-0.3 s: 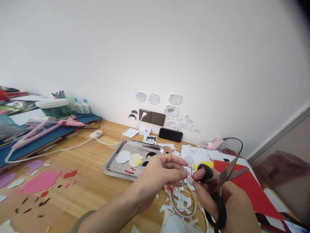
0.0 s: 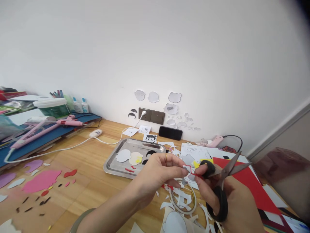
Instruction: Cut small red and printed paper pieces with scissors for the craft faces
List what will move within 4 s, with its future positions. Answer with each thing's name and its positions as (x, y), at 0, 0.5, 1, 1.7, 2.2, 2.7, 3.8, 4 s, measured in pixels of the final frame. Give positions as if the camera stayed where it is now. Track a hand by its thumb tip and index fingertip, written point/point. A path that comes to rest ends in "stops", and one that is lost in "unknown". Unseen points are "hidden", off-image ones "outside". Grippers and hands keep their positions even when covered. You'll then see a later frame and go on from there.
black-handled scissors: (222, 178) (227, 177) (225, 174) (231, 167) (223, 171) (215, 174) stops
small red and printed paper piece: (187, 171) (188, 173) (188, 175) (175, 155) (185, 166) (190, 178) (191, 176) (191, 174)
left hand: (190, 171)/(187, 170) (188, 163)/(189, 172) (192, 173)/(190, 176) (180, 156)/(180, 154) (186, 167)/(184, 165) (195, 174)/(191, 175) (195, 179)/(191, 178) (191, 173)/(189, 177)
right hand: (195, 177)/(196, 178) (199, 177)/(200, 176) (193, 176)/(194, 177) (205, 169)/(206, 170) (197, 173)/(199, 175) (191, 180)/(193, 184) (192, 175)/(192, 183) (189, 177)/(192, 184)

